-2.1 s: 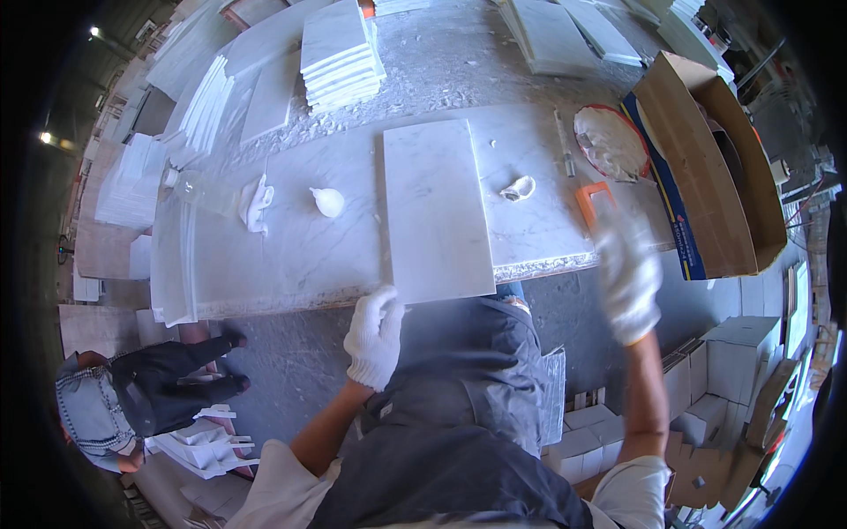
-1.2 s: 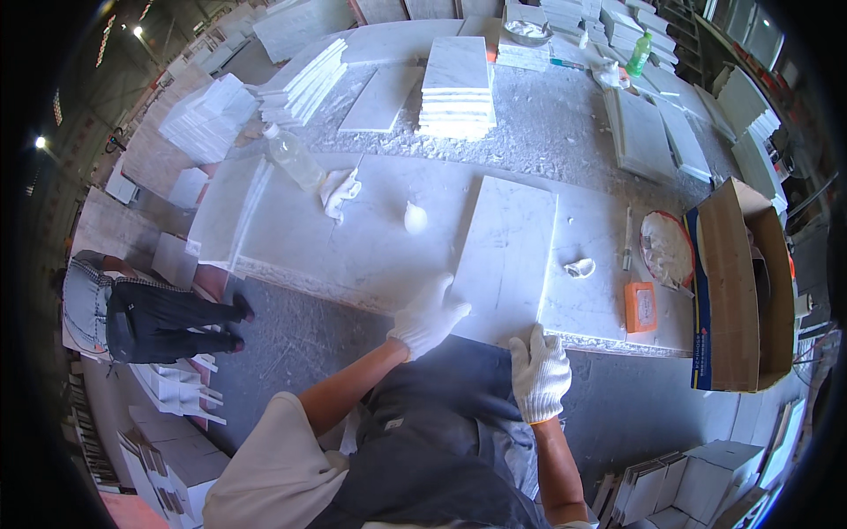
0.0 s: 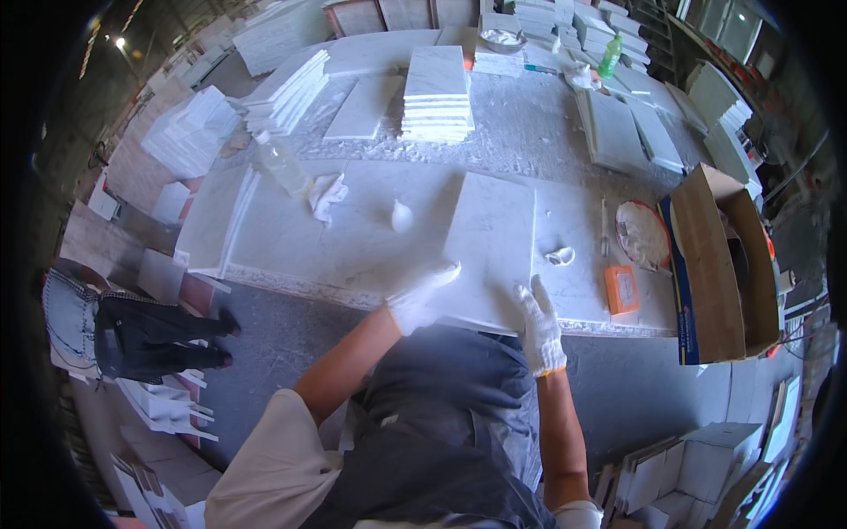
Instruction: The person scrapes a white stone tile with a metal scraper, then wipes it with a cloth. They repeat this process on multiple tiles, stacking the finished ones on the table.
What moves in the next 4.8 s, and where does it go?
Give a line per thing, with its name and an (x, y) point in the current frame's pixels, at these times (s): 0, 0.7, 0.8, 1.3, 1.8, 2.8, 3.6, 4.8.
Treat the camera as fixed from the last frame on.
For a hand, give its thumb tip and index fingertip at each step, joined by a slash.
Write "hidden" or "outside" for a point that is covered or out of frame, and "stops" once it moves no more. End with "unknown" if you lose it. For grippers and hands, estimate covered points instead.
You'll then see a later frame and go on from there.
white marble tile: (488, 251) (487, 253) (486, 253) (489, 252) (493, 253) (523, 187) (502, 101) (494, 107)
left hand: (455, 263)/(455, 272) (424, 317)/(432, 314) (401, 303)/(409, 302) (310, 234)/(299, 221) (309, 234)/(297, 221) (313, 244)/(304, 232) (307, 262)/(297, 246) (307, 265)/(296, 250)
right hand: (521, 288)/(530, 278) (499, 312)/(508, 278) (499, 312)/(510, 279) (504, 311)/(510, 280) (508, 313)/(508, 279) (530, 231)/(533, 212) (520, 103)/(521, 112) (511, 115)/(506, 117)

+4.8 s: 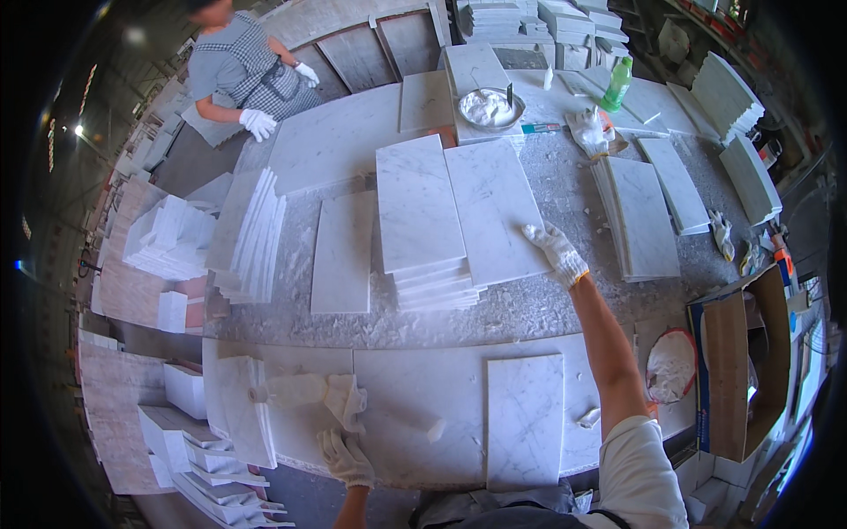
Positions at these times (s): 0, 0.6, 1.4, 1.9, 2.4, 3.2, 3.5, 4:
white marble tile: (496, 209) (496, 213) (494, 212) (351, 252) (326, 249) (289, 221) (286, 217) (285, 214)
left hand: (349, 440)/(333, 431) (350, 440)/(336, 431) (356, 437)/(341, 429) (359, 436)/(344, 430) (359, 437)/(343, 429) (368, 443)/(351, 435) stops
right hand: (523, 231)/(514, 224) (525, 234)/(515, 226) (536, 246)/(527, 235) (378, 279)/(387, 259) (342, 285)/(349, 254) (284, 239)/(295, 230) (280, 240)/(296, 225) (277, 247)/(290, 224)

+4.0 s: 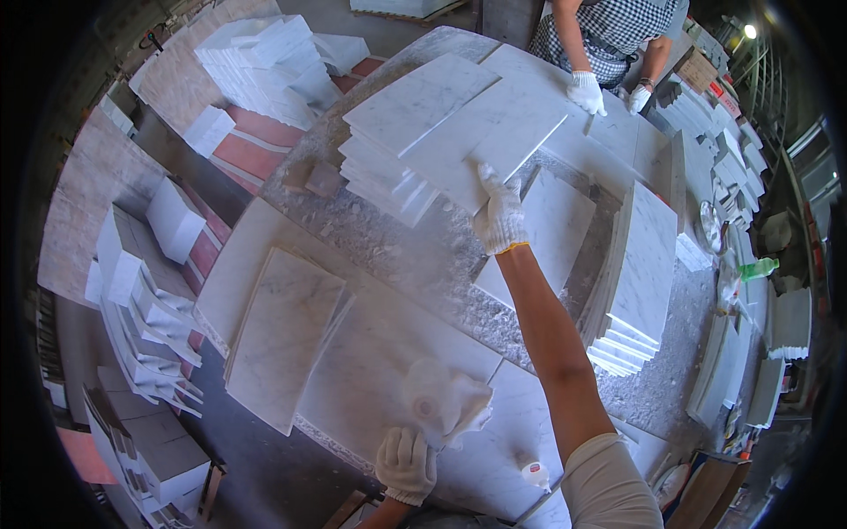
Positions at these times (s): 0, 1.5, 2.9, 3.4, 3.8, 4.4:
white marble tile: (484, 140) (430, 101) stops
left hand: (431, 448)/(422, 434) (427, 446)/(422, 433) (406, 434)/(405, 421) stops
right hand: (470, 174)/(489, 157) (531, 197)/(521, 182) (564, 506)/(575, 493) stops

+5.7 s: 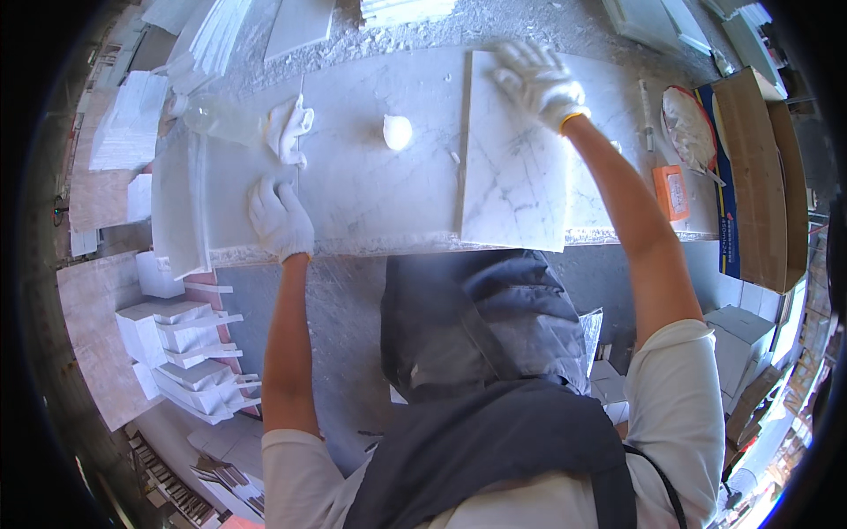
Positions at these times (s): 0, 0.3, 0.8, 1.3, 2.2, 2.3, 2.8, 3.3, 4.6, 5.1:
metal scraper: (708, 173) (708, 173) (708, 173) (708, 173) (708, 173) (708, 173) (695, 159) (693, 157) (688, 149) (553, 156)
right hand: (493, 75)/(498, 47) (475, 122)/(481, 84) (528, 249)/(537, 201) (519, 198)/(530, 155) (604, 264)/(615, 249) (673, 235)/(685, 227) (706, 170)/(706, 160) (705, 165)/(705, 158) (703, 167)/(699, 159) (582, 171)/(574, 163)

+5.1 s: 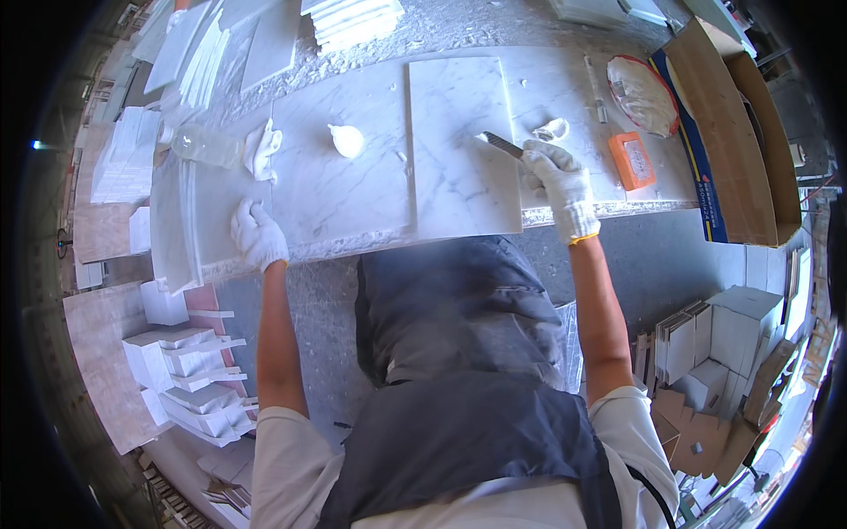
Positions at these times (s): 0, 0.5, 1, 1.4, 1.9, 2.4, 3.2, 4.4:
metal scraper: (504, 145) (496, 138) (520, 203) (502, 163) (465, 145) (473, 130) (506, 142) (503, 143)
small white squeeze bottle: (347, 140) (347, 140) (347, 140) (345, 141) (344, 142) (344, 142) (413, 142) (426, 141)
left hand: (254, 205)/(248, 201) (254, 207)/(248, 201) (356, 185)/(324, 164) (362, 141)/(339, 131) (359, 143)/(338, 136) (359, 142)/(340, 134) (407, 150)/(405, 131) (417, 146)/(424, 128)
right hand: (531, 153)/(526, 148) (520, 149)/(526, 134) (519, 225)/(503, 219) (525, 191)/(514, 158) (486, 162)/(476, 141) (489, 145)/(484, 127) (517, 167)/(518, 144) (517, 170)/(517, 144)

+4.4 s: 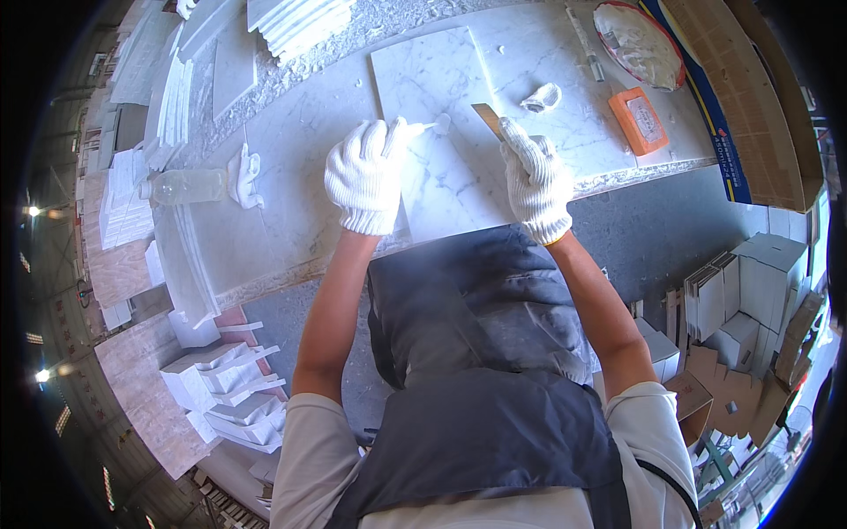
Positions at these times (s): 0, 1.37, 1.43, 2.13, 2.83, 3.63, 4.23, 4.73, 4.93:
metal scraper: (490, 120) (492, 121) (492, 120) (524, 113) (537, 77) (505, 78) stops
small white squeeze bottle: (402, 136) (399, 139) (396, 139) (327, 138) (319, 137) stops
left hand: (396, 141)/(400, 121) (389, 143)/(388, 123) (386, 146)/(381, 125) (344, 131)/(318, 126) (349, 157)/(298, 149) (448, 150)/(436, 102) (446, 145)/(448, 118) (444, 164)/(443, 131) (452, 181)/(448, 143)
right hand: (510, 149)/(503, 121) (512, 149)/(506, 124) (511, 149)/(507, 123) (535, 138)/(525, 125) (545, 104)/(548, 87) (525, 102)/(527, 90) stops

